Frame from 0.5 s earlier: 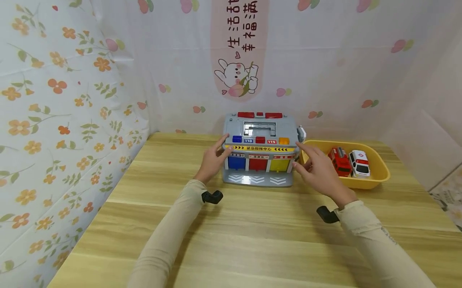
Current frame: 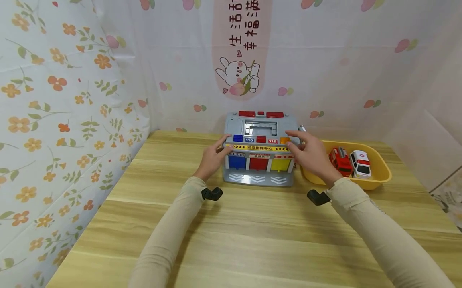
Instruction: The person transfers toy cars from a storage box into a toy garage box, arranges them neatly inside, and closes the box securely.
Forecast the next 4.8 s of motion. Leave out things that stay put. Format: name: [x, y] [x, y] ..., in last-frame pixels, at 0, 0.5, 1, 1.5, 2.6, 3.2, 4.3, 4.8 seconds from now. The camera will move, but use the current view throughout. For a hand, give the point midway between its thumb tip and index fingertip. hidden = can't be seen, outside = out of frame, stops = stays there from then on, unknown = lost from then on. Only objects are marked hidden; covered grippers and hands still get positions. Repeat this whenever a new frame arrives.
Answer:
right hand: [289, 138] [289, 140] [289, 140] [289, 142] [313, 137] [335, 135] [359, 147] [364, 156]

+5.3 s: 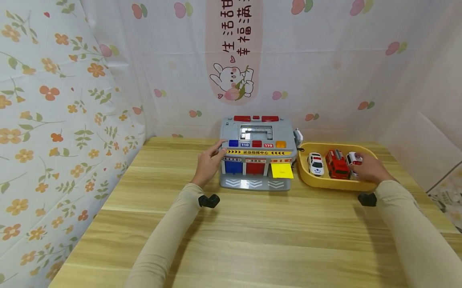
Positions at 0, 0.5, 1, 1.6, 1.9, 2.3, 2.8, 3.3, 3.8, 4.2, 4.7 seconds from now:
white toy ambulance: [354, 162] [354, 160] [354, 159] [357, 156] [355, 154] [351, 152] [341, 155] [331, 160] [323, 162] [319, 165] [315, 173]
right hand: [358, 161] [356, 160] [358, 160] [359, 155] [358, 152] [353, 151] [343, 154] [333, 160] [324, 163] [320, 166] [317, 174]

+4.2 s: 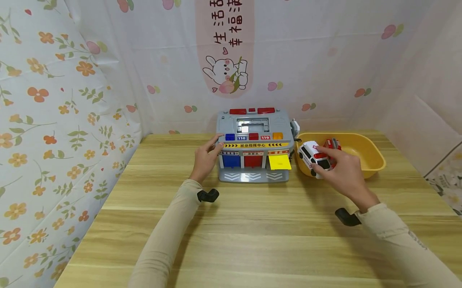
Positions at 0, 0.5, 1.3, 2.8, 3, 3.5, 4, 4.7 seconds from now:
white toy ambulance: [314, 158] [310, 165] [302, 176] [284, 180] [283, 181] [283, 181] [282, 180] [276, 177]
right hand: [317, 157] [314, 165] [305, 175] [289, 178] [286, 180] [286, 179] [284, 177] [282, 175]

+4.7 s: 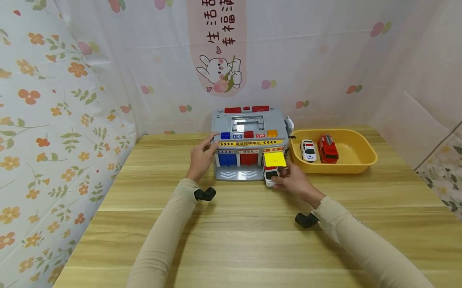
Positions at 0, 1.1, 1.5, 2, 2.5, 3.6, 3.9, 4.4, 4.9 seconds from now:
right hand: [277, 172] [276, 176] [281, 175] [290, 153] [278, 148] [273, 147] stops

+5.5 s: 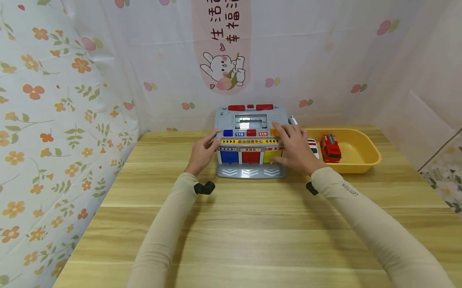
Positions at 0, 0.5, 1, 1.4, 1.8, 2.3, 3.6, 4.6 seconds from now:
right hand: [274, 142] [259, 141] [255, 140] [255, 140] [255, 140] [255, 141] [294, 122] [328, 137]

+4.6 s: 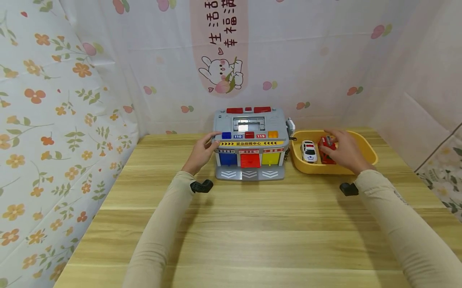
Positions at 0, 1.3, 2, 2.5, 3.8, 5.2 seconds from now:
red toy fire truck: [327, 150] [326, 148] [326, 148] [327, 145] [321, 141] [311, 148]
right hand: [325, 139] [327, 150] [326, 154] [328, 151] [321, 146] [319, 148]

